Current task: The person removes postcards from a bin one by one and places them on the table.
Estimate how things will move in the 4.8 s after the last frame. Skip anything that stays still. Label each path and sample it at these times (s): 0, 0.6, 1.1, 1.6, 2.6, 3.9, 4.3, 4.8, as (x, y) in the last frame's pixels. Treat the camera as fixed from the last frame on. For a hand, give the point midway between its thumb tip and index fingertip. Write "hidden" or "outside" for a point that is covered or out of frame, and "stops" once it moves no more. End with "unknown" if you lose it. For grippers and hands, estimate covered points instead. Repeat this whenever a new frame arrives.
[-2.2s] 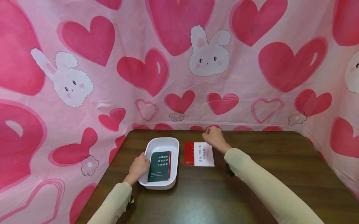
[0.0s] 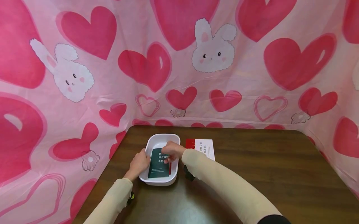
dark green postcard with small white text: (159, 162) (156, 163) (156, 162) (155, 161) (158, 159) (166, 151) (172, 147) (180, 144)
right hand: (162, 153) (161, 153) (163, 151) (159, 158) (163, 156) (172, 149) (179, 146) (188, 144)

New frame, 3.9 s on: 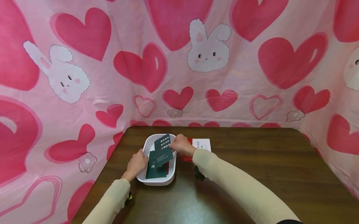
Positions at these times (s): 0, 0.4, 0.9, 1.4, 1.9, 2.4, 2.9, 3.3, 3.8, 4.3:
dark green postcard with small white text: (163, 151) (169, 147) (177, 144) (187, 141) (197, 141) (206, 145) (210, 149) stops
right hand: (169, 149) (176, 146) (184, 144) (195, 141) (206, 143) (215, 147) (219, 151) stops

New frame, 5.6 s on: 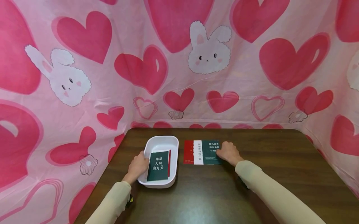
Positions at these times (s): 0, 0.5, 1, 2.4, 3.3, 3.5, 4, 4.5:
right hand: (220, 153) (220, 152) (220, 153) (213, 128) (183, 129) (175, 134) (165, 149) (159, 159)

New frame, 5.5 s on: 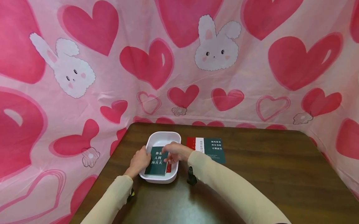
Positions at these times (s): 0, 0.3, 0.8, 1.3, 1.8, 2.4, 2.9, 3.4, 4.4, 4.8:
dark green postcard with large white text: (156, 161) (156, 160) (156, 158) (158, 159) (163, 156) (166, 153) (171, 151) (177, 149) (191, 148) (198, 148)
right hand: (163, 152) (161, 155) (162, 157) (164, 156) (168, 153) (172, 151) (179, 149) (185, 147) (201, 146) (208, 147)

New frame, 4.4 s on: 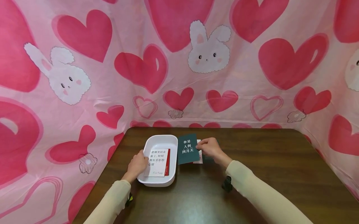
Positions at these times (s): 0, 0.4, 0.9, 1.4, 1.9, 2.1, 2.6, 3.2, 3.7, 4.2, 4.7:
dark green postcard with large white text: (188, 149) (195, 149) (205, 149) (211, 150) (218, 151) (220, 150) stops
right hand: (197, 148) (204, 148) (214, 149) (221, 150) (228, 151) stops

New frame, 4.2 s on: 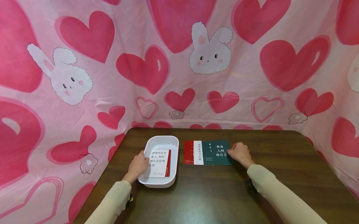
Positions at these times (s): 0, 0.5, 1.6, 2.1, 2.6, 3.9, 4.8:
right hand: (232, 153) (230, 154) (231, 153) (227, 153) (222, 151) (180, 136) (165, 148)

